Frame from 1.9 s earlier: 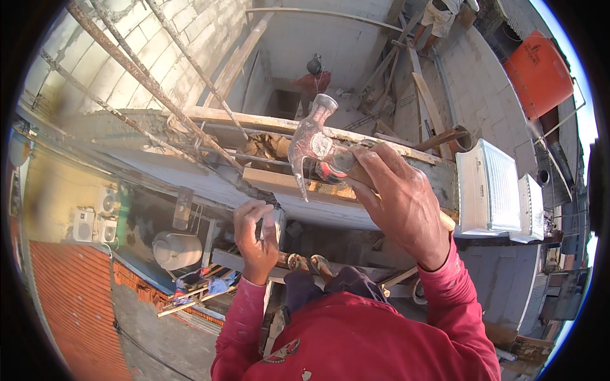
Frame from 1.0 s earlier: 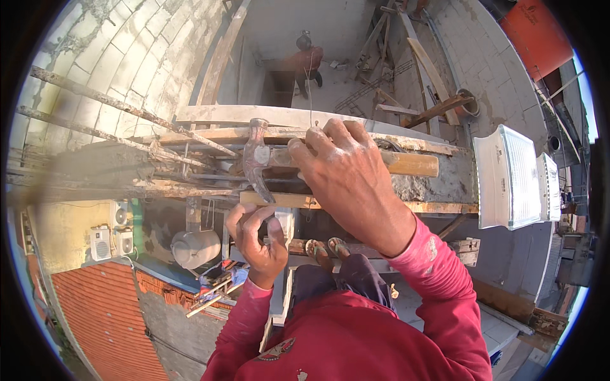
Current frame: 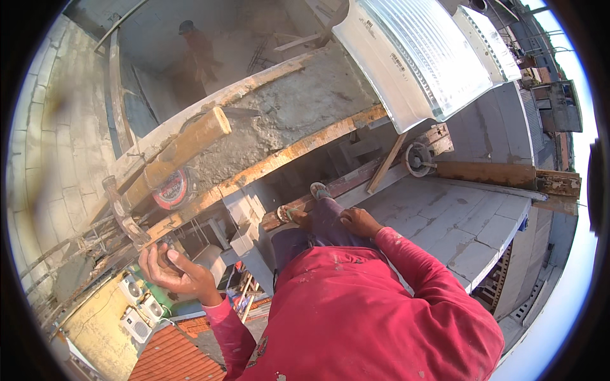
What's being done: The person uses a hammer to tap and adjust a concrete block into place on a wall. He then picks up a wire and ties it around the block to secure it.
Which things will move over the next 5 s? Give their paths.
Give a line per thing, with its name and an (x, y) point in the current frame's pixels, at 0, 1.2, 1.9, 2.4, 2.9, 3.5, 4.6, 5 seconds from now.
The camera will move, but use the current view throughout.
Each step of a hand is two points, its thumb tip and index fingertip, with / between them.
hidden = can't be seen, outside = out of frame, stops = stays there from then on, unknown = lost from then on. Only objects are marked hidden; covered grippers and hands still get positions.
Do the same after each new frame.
left hand: (169, 253)/(152, 248) (175, 250)/(169, 233) (195, 275)/(185, 265) (201, 264)/(189, 253) (170, 237)/(165, 226) (172, 225)/(165, 226) (179, 225)/(166, 228) (179, 225)/(165, 226)
right hand: (343, 220)/(343, 217) (377, 210)/(371, 209) (380, 227)/(376, 223) (377, 218)/(374, 214) (375, 201)/(373, 198) (387, 218)/(386, 216) (383, 226)/(386, 221) (383, 222)/(385, 218)

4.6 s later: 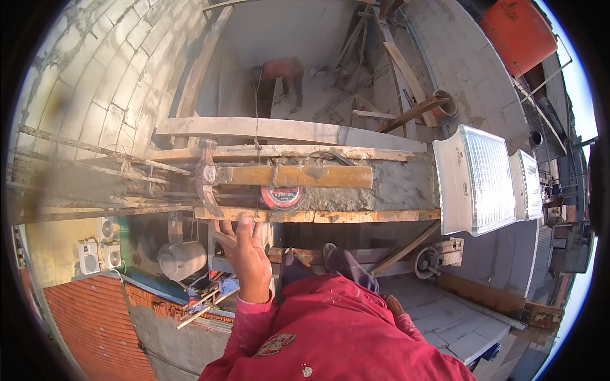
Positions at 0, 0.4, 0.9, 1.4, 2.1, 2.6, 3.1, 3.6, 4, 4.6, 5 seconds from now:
left hand: (243, 219)/(218, 212) (244, 219)/(219, 210) (244, 216)/(219, 210) (255, 236)/(236, 224) (275, 286)/(272, 283) (277, 283)/(273, 279) (264, 290)/(265, 290) (270, 290)/(271, 289) (266, 298)/(267, 297) (242, 312)/(244, 310) (288, 310)/(288, 309)
right hand: (377, 303)/(381, 301) (378, 300)/(381, 297) (381, 291)/(382, 287) (382, 282)/(379, 279) (379, 270)/(376, 267) (378, 265)/(376, 261) (370, 262)/(369, 258) (370, 259)/(371, 254) (365, 257)/(367, 254) (364, 254)/(365, 253) (347, 247)/(348, 246)

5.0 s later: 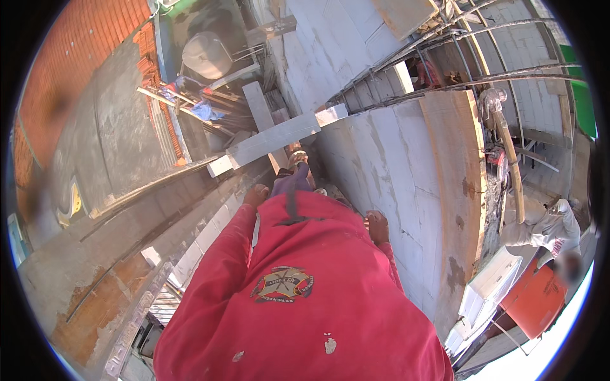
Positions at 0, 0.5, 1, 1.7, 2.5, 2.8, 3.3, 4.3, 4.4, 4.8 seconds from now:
left hand: (266, 187)/(263, 186) (251, 185)/(248, 181) (265, 205)/(262, 198) (256, 204)/(256, 199) (250, 206)/(255, 203) (249, 196)/(252, 188) (267, 187)/(262, 180) (330, 158)/(331, 154) (344, 163)/(346, 158) (365, 191)/(368, 188)
right hand: (369, 214)/(366, 214) (363, 228)/(363, 226) (353, 251)/(354, 248) (341, 250)/(342, 247) (352, 246)/(348, 242) (354, 245)/(352, 240) (359, 225)/(356, 220) (355, 167)/(355, 162) (356, 169)/(356, 164) (352, 182)/(354, 173)

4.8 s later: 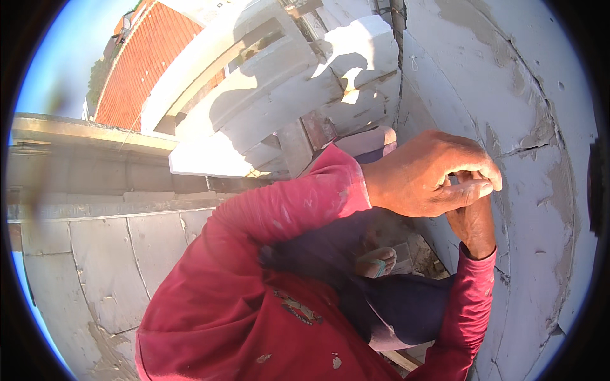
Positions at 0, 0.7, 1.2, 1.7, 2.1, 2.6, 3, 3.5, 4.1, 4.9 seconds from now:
left hand: (484, 191)/(493, 182) (242, 283)/(281, 258) (233, 133)/(277, 136) (484, 221)/(513, 184) (484, 238)/(498, 223) (486, 248)/(498, 235) (487, 246)/(495, 236) (492, 245)/(501, 231) (498, 141)/(503, 135) (327, 187)/(340, 185)
right hand: (438, 186)/(441, 159) (442, 186)/(440, 173) (440, 179)/(440, 167) (441, 188)/(440, 181) (444, 193)/(445, 180) (443, 194)/(443, 183) (442, 193)/(442, 182) (435, 185)/(434, 174) (420, 212)/(425, 200) (397, 290)/(403, 274)

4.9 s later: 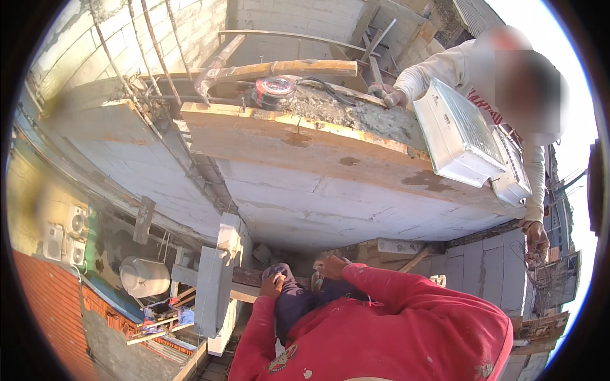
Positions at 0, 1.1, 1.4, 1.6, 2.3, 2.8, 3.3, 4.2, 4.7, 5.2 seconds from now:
bundle of thin tie wire: (537, 267) (539, 281) (516, 289) (485, 296) (346, 249) (335, 258) (336, 257) (305, 250) (312, 255) (310, 262)
left hand: (282, 279)/(282, 276) (332, 258)/(331, 252) (372, 268)/(373, 259) (422, 294)/(422, 276) (344, 230)/(357, 238) (345, 248)/(345, 239) (340, 247)/(344, 240) (322, 251)/(322, 239) (303, 263)/(301, 255) (323, 270)/(316, 261)
right hand: (317, 270)/(316, 268) (552, 265)/(554, 266) (540, 292)/(537, 287) (510, 292)/(507, 285) (370, 268)/(347, 284) (342, 241)/(339, 240) (349, 239)/(344, 241) (328, 241)/(323, 247) (348, 229)/(339, 244) (364, 223)/(354, 238)

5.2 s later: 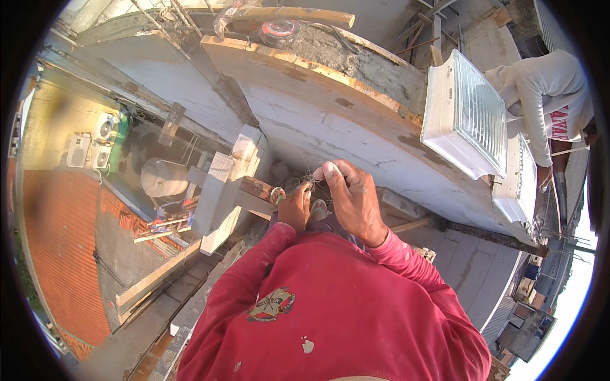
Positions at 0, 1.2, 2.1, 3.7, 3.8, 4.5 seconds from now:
bundle of thin tie wire: (307, 186) (297, 172) (364, 70) stops
single strand of tie wire: (318, 175) (425, 210) (436, 254) (211, 223) (211, 220) (224, 221)
left hand: (310, 195)/(307, 185) (334, 125)/(328, 130) (428, 25)/(392, 5) (136, 220)/(146, 216) (134, 218)/(144, 214) (135, 216)/(137, 213)
right hand: (332, 161)/(325, 171) (427, 209)/(421, 213) (440, 251)/(434, 251) (234, 213)/(237, 221) (235, 211)/(237, 220) (260, 221)/(260, 222)

